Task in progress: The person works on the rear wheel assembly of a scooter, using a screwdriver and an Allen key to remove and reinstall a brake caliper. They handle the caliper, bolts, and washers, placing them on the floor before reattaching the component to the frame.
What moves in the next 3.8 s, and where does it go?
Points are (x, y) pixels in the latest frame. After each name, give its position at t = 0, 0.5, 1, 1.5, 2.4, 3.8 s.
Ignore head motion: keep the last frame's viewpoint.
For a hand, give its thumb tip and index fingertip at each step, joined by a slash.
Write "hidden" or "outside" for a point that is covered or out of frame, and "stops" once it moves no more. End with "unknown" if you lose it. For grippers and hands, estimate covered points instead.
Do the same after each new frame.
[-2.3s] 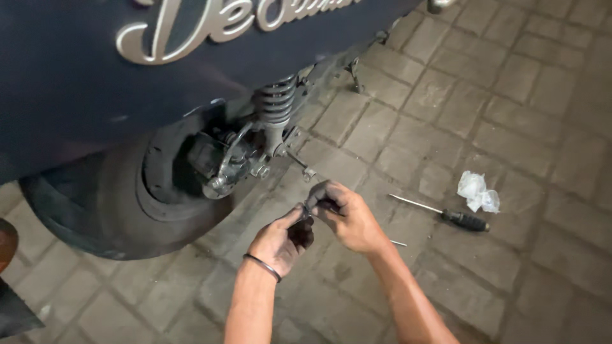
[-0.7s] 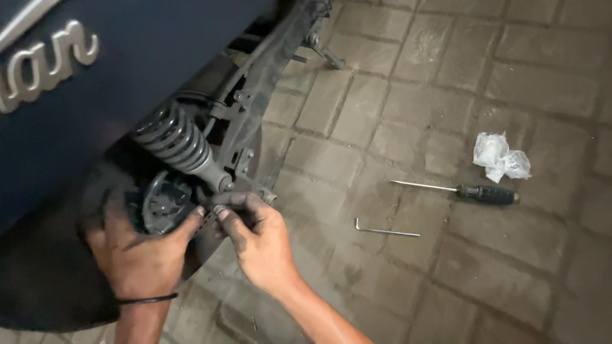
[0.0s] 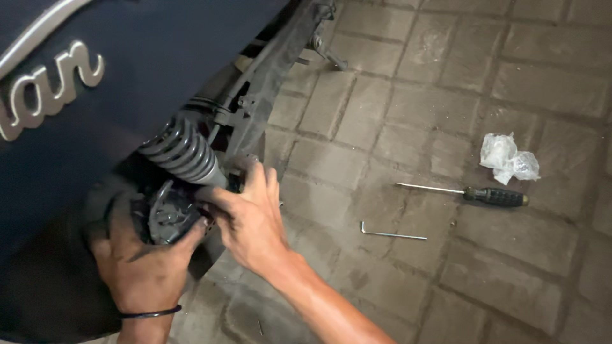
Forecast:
black brake caliper: (167, 214) (170, 220) (163, 216) (168, 216) (175, 209) (183, 197)
left hand: (205, 224)/(136, 191) (208, 235)/(144, 200) (209, 231)/(161, 210) (206, 228)/(137, 202) (199, 227)/(154, 214) (193, 223)/(133, 195)
right hand: (213, 211)/(198, 192) (212, 213)/(197, 192) (226, 214)/(216, 196) (220, 216)/(198, 192) (206, 211)/(195, 188) (205, 198)/(192, 177)

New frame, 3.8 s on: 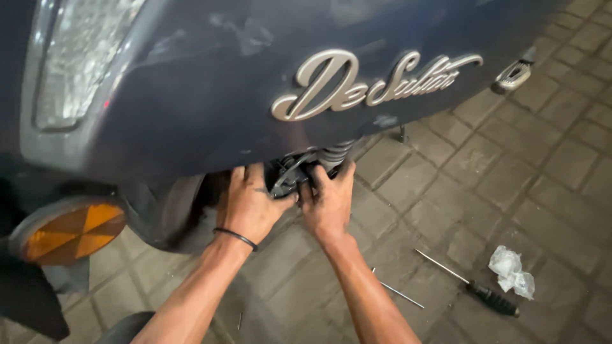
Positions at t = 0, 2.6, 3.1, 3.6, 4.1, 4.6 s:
black brake caliper: (285, 177) hidden hidden hidden (283, 164) (287, 178)

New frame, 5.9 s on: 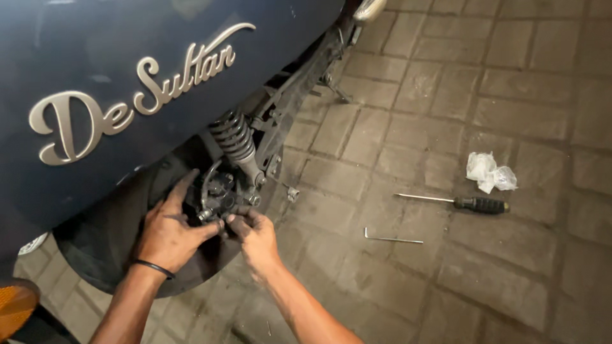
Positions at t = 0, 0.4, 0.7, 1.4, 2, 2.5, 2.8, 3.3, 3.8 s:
black brake caliper: (210, 194) (212, 193) (217, 195) (222, 191) (225, 191) (223, 195) (222, 194) stops
right hand: (230, 216)/(227, 214) (226, 216)/(223, 215) (228, 216)/(226, 213) (219, 227)/(224, 217) (216, 227)/(224, 221) (225, 226)/(223, 224) (224, 225)/(220, 238) (215, 224)/(218, 219) (213, 227)/(215, 225)

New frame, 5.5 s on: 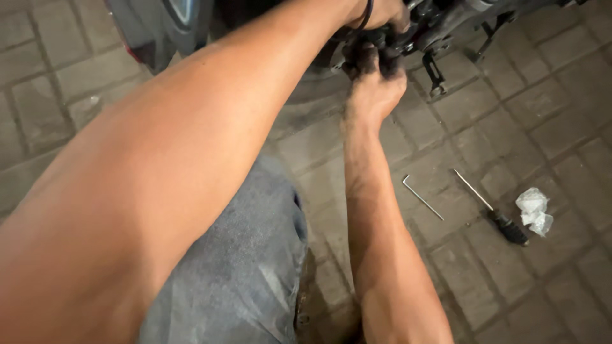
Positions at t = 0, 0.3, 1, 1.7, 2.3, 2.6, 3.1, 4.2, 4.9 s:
right hand: (372, 42)/(371, 39) (376, 38)/(369, 38) (368, 35)/(359, 36) (363, 38)/(366, 25) (360, 38)/(359, 40) (363, 37)/(356, 40) (367, 37)/(364, 35) (371, 38)/(363, 43) (373, 45)/(369, 41)

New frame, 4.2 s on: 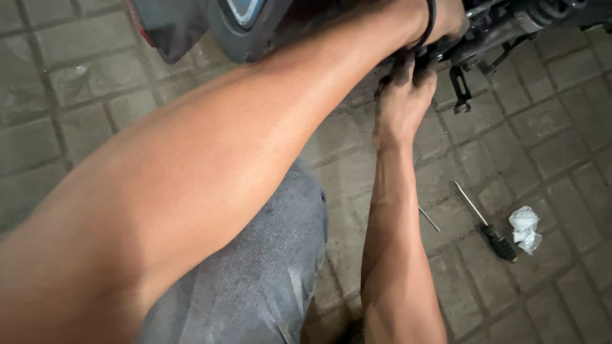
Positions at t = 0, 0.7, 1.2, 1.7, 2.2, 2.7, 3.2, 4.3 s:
left hand: (460, 24)/(451, 24) (452, 35)/(443, 31) (464, 42)/outside (469, 41)/outside (460, 40)/outside (463, 37)/outside (461, 36)/outside (461, 38)/outside
right hand: (412, 52)/(402, 55) (412, 59)/(407, 54) (413, 60)/(398, 66) (424, 58)/(417, 55) (419, 59)/(408, 55) (418, 59)/(421, 53) (427, 53)/(427, 47) (421, 55)/(408, 58)

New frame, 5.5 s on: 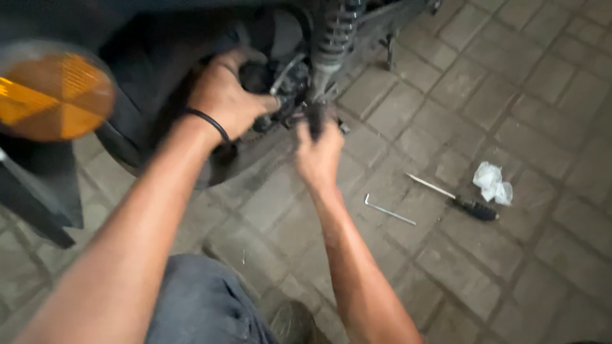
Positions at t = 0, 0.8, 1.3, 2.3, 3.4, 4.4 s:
black brake caliper: (271, 82) (279, 91) (289, 92) (288, 99) (277, 104) (283, 106)
left hand: (274, 105)/(258, 63) (275, 113)/(258, 88) (288, 114)/(279, 91) (292, 125)/(283, 99) (286, 124)/(277, 107) (289, 122)/(268, 96)
right hand: (299, 121)/(300, 112) (302, 101)/(313, 83) (311, 113)/(316, 104) (306, 112)/(311, 97) (302, 113)/(305, 97) (303, 112)/(310, 101)

